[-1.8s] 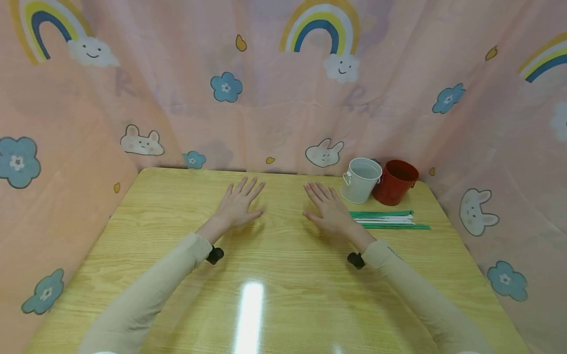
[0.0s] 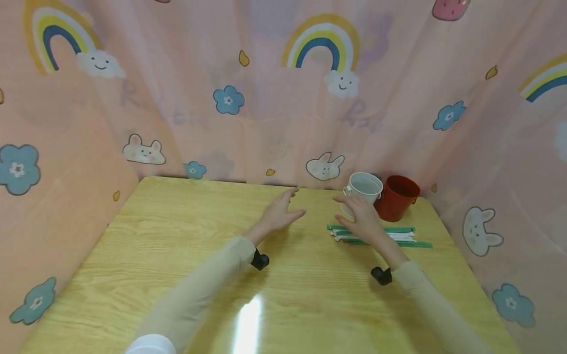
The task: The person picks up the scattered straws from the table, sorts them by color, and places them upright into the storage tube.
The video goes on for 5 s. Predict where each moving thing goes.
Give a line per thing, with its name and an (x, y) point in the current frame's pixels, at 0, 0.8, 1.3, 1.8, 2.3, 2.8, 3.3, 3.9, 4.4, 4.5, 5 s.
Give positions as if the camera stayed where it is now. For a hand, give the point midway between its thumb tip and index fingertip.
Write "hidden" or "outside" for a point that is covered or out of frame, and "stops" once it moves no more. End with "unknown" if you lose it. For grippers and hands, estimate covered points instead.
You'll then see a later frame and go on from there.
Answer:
white paper-wrapped straw: hidden (371, 239) (371, 239) (371, 239) (371, 239) (371, 239) (372, 240) (376, 239) (383, 234) (384, 233) (396, 214)
left hand: (310, 198) (334, 192) (347, 192) (357, 193) (362, 188) (361, 189) (363, 191) stops
right hand: (341, 207) (369, 211) (378, 218) (382, 223) (382, 229) (380, 237) (376, 239) (377, 239) (384, 235) (386, 233) (403, 217)

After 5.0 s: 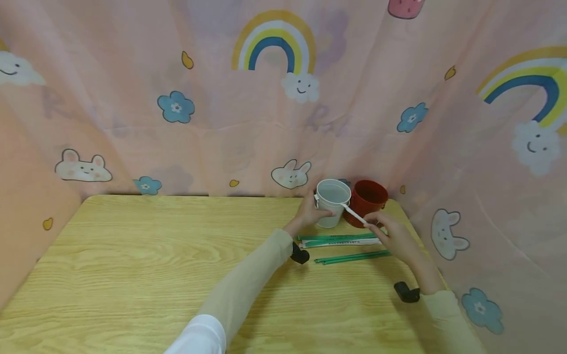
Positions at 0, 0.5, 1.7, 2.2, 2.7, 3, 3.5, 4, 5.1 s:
white paper-wrapped straw: (364, 222) (377, 207) (377, 171) (363, 177) (350, 186) (341, 192) (332, 196) (324, 203) (324, 203)
right hand: (372, 225) (382, 205) (383, 171) (370, 178) (359, 185) (350, 189) (343, 190) (339, 192) (351, 210)

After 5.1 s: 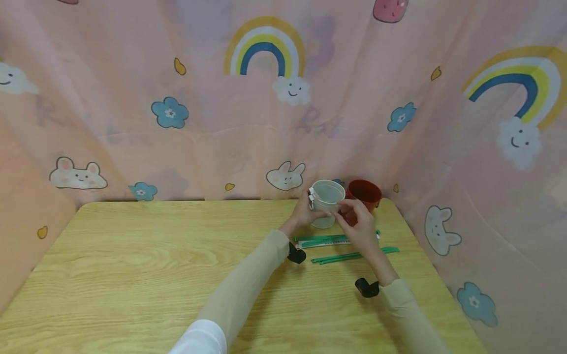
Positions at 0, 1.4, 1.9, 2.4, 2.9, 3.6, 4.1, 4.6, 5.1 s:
white paper-wrapped straw with print: (338, 243) (336, 243) (338, 246) (340, 245) (345, 236) (354, 205) (354, 186) (349, 177) (344, 176)
right hand: (344, 209) (342, 244) (342, 245) (345, 245) (352, 235) (362, 208) (361, 189) (356, 178) (351, 177)

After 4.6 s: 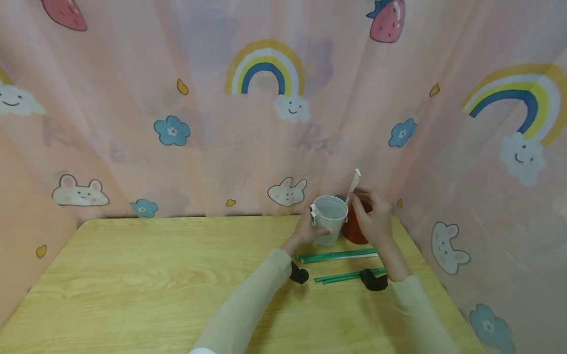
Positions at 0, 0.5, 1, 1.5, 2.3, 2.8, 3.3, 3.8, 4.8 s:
white paper-wrapped straw with print: (351, 192) (346, 190) (335, 196) (318, 210) stops
right hand: (357, 192) (352, 191) (341, 199) (335, 206) (342, 220) (345, 239) (346, 253) (345, 257) (346, 261)

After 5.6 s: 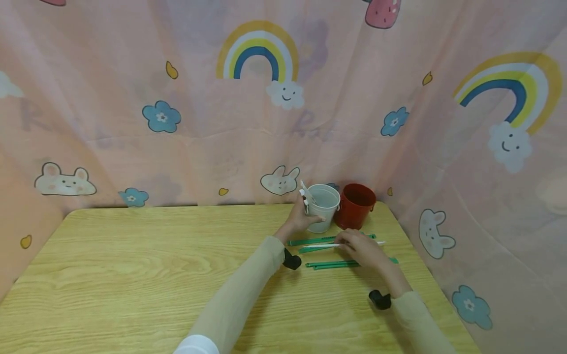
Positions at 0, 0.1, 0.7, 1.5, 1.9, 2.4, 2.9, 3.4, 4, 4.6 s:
white paper-wrapped straw: (343, 245) (345, 244) (350, 234) (351, 194) (351, 180) (338, 181) (323, 197) (312, 197) stops
left hand: (325, 203) (325, 204) (325, 203) (326, 203) (326, 204) (325, 203) (324, 203) (324, 203) (323, 207) (321, 229)
right hand: (345, 244) (347, 244) (351, 232) (360, 195) (358, 184) (346, 184) (337, 190) (348, 194) (363, 198) (373, 196)

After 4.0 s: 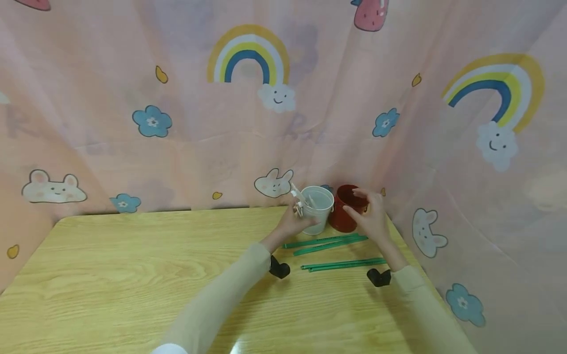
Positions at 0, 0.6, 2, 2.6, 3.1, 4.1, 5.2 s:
green wrapped straw: (322, 241) (322, 241) (322, 242) (321, 243) (321, 244) (329, 228) (358, 185)
left hand: (317, 208) (315, 231) (323, 243) (320, 244) (320, 243) (327, 238) (363, 196)

